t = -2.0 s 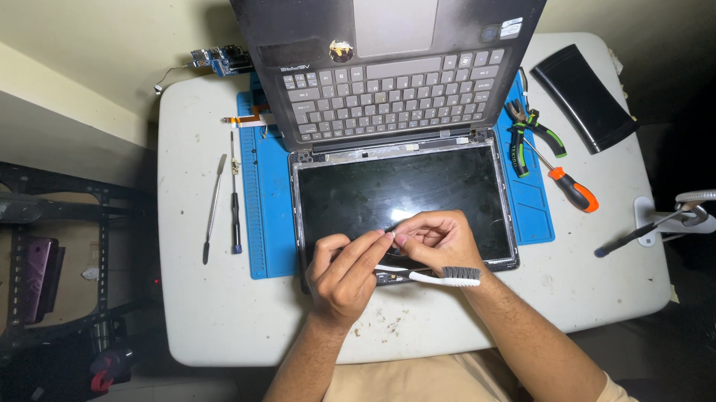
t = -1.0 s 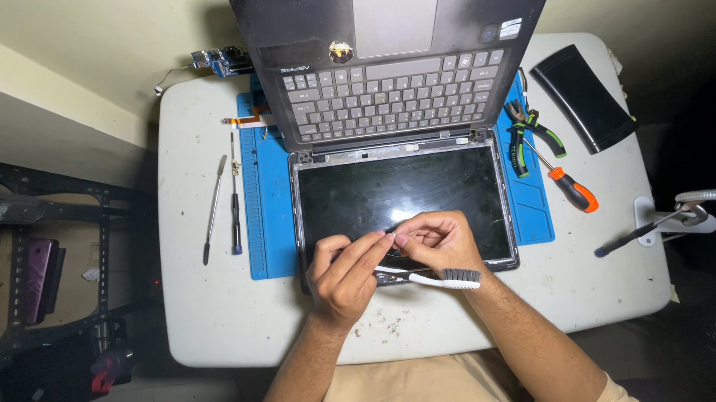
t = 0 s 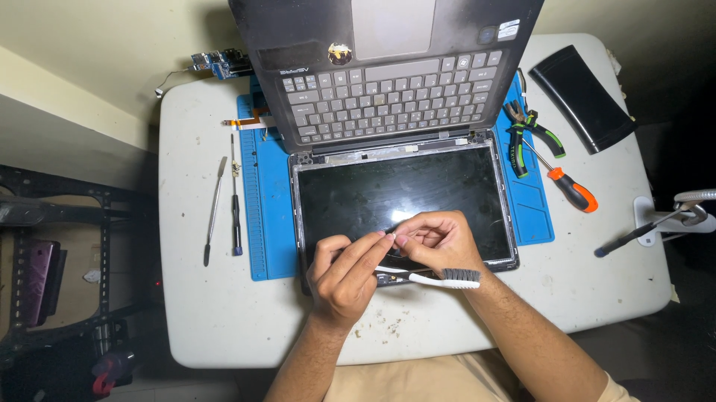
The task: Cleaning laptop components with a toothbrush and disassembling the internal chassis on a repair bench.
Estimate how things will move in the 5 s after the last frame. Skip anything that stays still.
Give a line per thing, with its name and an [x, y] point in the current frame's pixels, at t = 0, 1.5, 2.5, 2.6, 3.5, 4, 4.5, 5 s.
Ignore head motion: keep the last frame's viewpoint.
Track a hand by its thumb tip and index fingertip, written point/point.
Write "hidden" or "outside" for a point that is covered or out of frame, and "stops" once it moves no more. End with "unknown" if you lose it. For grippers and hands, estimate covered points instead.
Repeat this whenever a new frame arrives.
white and black toothbrush: [413, 276] [322, 217] [311, 230] [315, 230] [335, 242] [374, 288] [383, 285] [345, 292]
small thin tape strip: [392, 232] [393, 241] [530, 112] [528, 100] hidden hidden hidden hidden
left hand: [370, 241]/[393, 240] [386, 246]/[366, 227] [373, 248]/[362, 241] [374, 249]/[364, 244] [318, 257]/[322, 239] [365, 297]/[369, 284] [374, 295]/[381, 284] [335, 305]/[342, 288]
right hand: [398, 241]/[394, 234] [398, 241]/[397, 240] [549, 108]/[545, 112] [549, 94]/[542, 98] [432, 176]/[421, 166] [409, 204]/[398, 167] stops

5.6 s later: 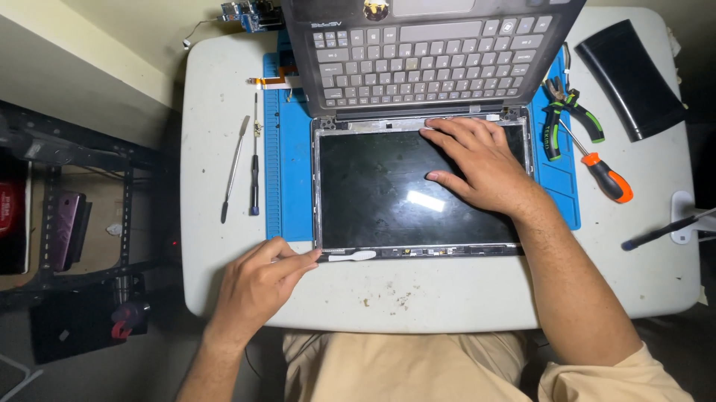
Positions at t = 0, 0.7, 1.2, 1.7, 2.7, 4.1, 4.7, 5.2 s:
white and black toothbrush: [321, 258] [386, 251] [392, 259] [407, 249] [413, 250] [313, 256] [298, 249] [296, 227]
left hand: [313, 267]/[320, 262] [377, 261]/[384, 247] [380, 269]/[384, 255] [401, 267]/[407, 248] [407, 270]/[406, 248] [305, 259]/[301, 260] [293, 287]/[295, 254] [293, 267]/[296, 231]
right hand: [427, 176]/[423, 134] [429, 174]/[422, 131] [429, 173]/[422, 132] [430, 172]/[423, 131] [430, 173]/[423, 132] [430, 171]/[420, 134] [401, 224]/[382, 167] [396, 233]/[385, 170]

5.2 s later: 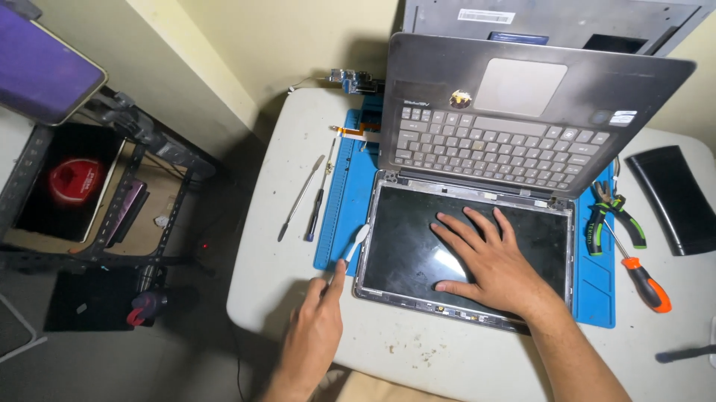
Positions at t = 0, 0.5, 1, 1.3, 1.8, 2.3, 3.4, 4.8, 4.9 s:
white and black toothbrush: [343, 262] [360, 203] [355, 171] [360, 170] [342, 164] [368, 171] [438, 182] [520, 194] [505, 190]
left hand: [332, 299]/[343, 267] [344, 229]/[357, 206] [330, 173]/[352, 172] [331, 174]/[357, 171] [312, 165]/[335, 166] [339, 174]/[359, 176] [410, 182]/[435, 185] [491, 195]/[521, 195] [472, 195]/[503, 192]

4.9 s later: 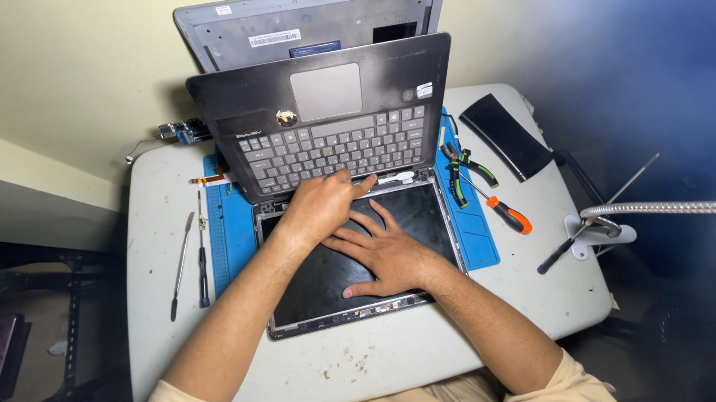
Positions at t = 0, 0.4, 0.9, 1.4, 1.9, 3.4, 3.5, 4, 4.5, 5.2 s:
white and black toothbrush: [373, 182] [403, 173] [403, 175] [397, 185] [290, 205] [300, 388] [303, 388] [306, 396] [273, 333] [229, 310]
left hand: [347, 197]/[373, 184] [384, 183]/[405, 176] [381, 191]/[397, 189] [374, 204]/[389, 203] [272, 225]/[285, 203] [290, 339]/[281, 358] [291, 339]/[282, 357] [293, 340]/[287, 354] [274, 329]/[265, 331] [244, 325]/[235, 326]
right hand: [341, 298]/[328, 245] [341, 298]/[326, 243] [342, 299]/[328, 245] [342, 299]/[329, 245] [343, 298]/[324, 242] [318, 315]/[321, 314] [317, 314]/[321, 315] [315, 313]/[320, 311] [323, 315]/[323, 308] [323, 300]/[324, 283]

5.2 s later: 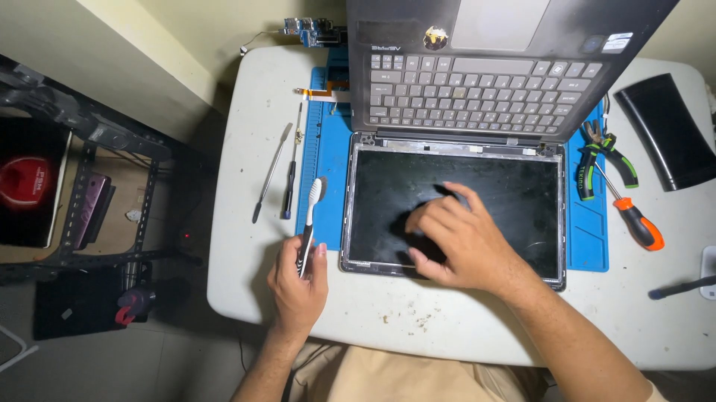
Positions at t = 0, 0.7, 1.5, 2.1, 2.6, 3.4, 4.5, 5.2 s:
white and black toothbrush: [308, 229] [317, 232] [352, 189] [327, 170] [335, 178] [370, 221] [512, 276] [508, 147]
left hand: [319, 248]/[310, 246] [322, 247]/[313, 244] [330, 211]/[347, 195] [305, 194]/[323, 178] [314, 205]/[332, 188] [343, 233]/[363, 219] [459, 276]/[507, 272] [484, 153]/[490, 161]
right hand: [410, 249]/[413, 232] [453, 180]/[487, 155] [458, 182]/[486, 161] [456, 183]/[485, 162] [458, 183]/[486, 161] [532, 182]/[540, 161] [550, 169]/[553, 161] [583, 148]/[581, 138]

